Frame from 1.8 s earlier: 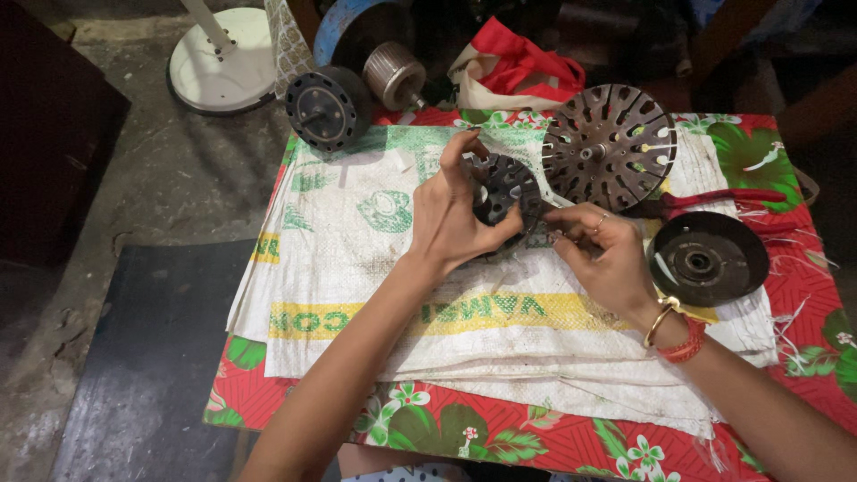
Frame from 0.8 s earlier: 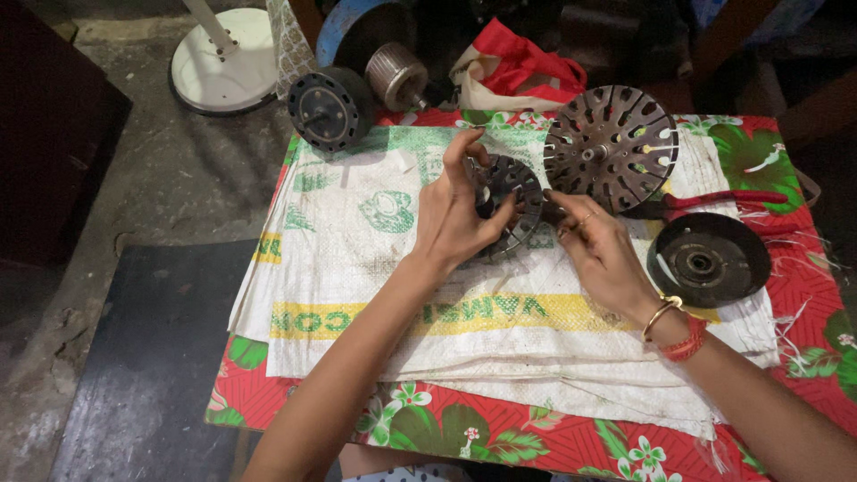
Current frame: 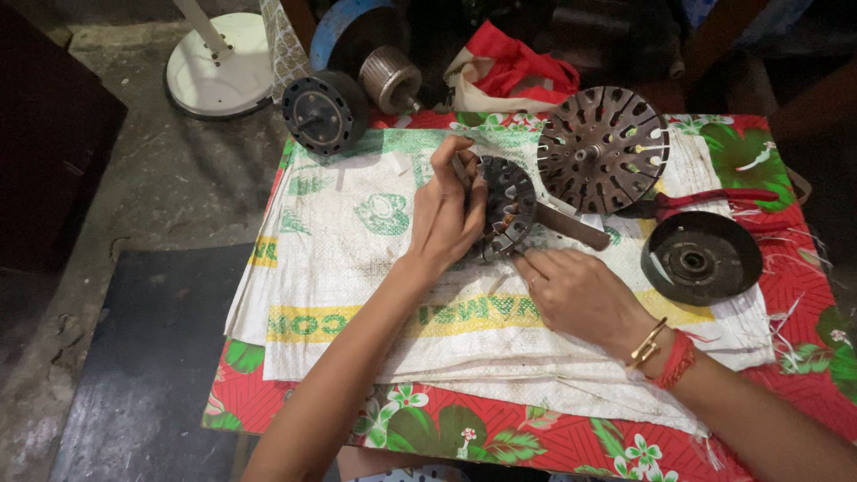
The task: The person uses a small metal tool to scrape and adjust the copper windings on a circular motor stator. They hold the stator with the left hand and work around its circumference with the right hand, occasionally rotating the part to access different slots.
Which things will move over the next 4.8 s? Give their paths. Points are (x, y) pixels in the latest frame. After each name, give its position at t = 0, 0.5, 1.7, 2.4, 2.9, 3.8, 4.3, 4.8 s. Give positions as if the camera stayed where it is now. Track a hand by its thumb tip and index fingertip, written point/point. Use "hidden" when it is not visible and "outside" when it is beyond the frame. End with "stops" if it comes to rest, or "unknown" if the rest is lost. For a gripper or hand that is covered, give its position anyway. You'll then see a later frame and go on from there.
left hand: (479, 180)/(457, 137) (477, 182)/(459, 132) (506, 203)/(449, 113) stops
right hand: (536, 286)/(524, 261) (549, 256)/(548, 236) (578, 240)/(553, 236) (604, 229)/(592, 237) (609, 223)/(598, 239) (540, 255)/(542, 230) (545, 230)/(545, 217) (555, 220)/(551, 207)

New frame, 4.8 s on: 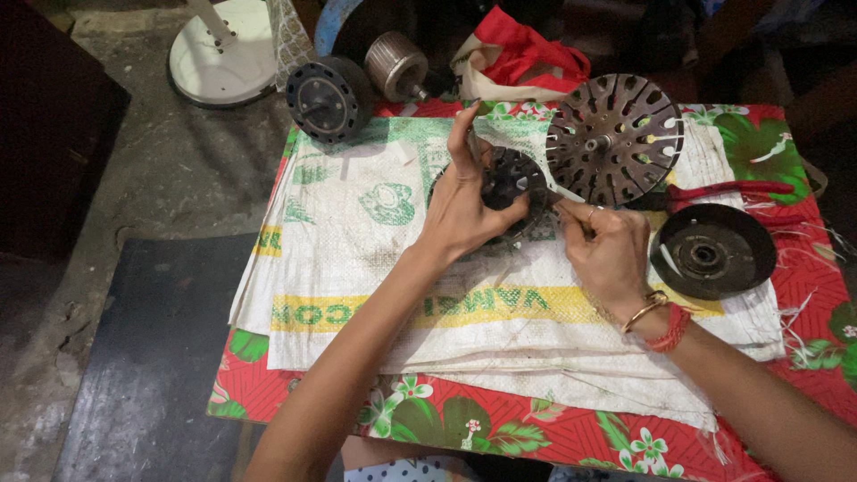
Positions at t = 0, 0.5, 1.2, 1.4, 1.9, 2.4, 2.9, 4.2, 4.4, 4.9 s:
left hand: (520, 194)/(464, 102) (525, 196)/(459, 101) (522, 195)/(463, 101) (523, 194)/(461, 102) (519, 194)/(459, 100) (520, 192)/(464, 101) (507, 192)/(464, 105) (433, 132)/(464, 145) (431, 134)/(447, 137) (463, 164)/(470, 148)
right hand: (565, 212)/(561, 199) (581, 208)/(571, 209) (555, 236)/(553, 246) (558, 231)/(552, 240) (544, 244)/(547, 231) (553, 220)/(555, 222) (570, 198)/(561, 198) (538, 243)/(521, 220) (555, 224)/(543, 210) (565, 215)/(560, 198)

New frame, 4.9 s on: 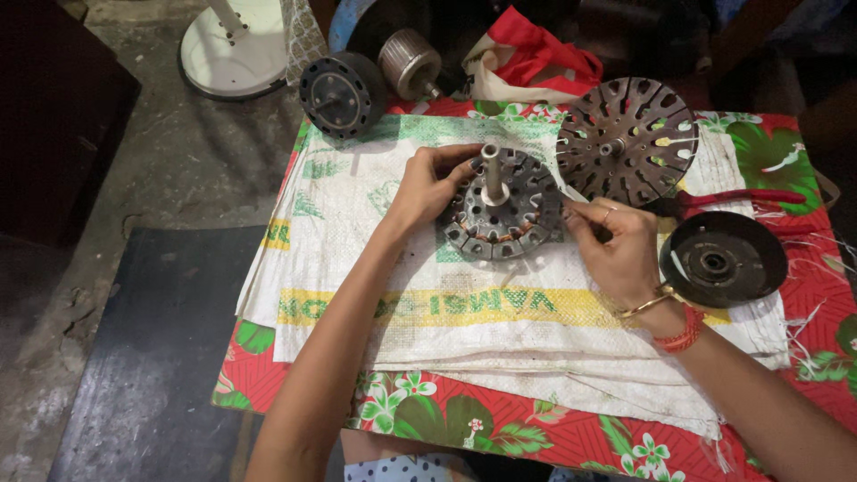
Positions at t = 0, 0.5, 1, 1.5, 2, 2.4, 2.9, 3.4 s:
left hand: (472, 164)/(479, 148) (467, 158)/(473, 146) (484, 151)/(488, 113) (485, 148)/(495, 99) (535, 244)/(548, 195) (539, 227)/(553, 208) (482, 137)/(472, 147) (482, 147)/(476, 152)
right hand: (574, 217)/(569, 201) (573, 219)/(568, 215) (568, 221)/(559, 206) (563, 229)/(558, 215) (563, 231)/(558, 216) (555, 237)/(548, 215) (573, 228)/(565, 223) (640, 211)/(617, 224)

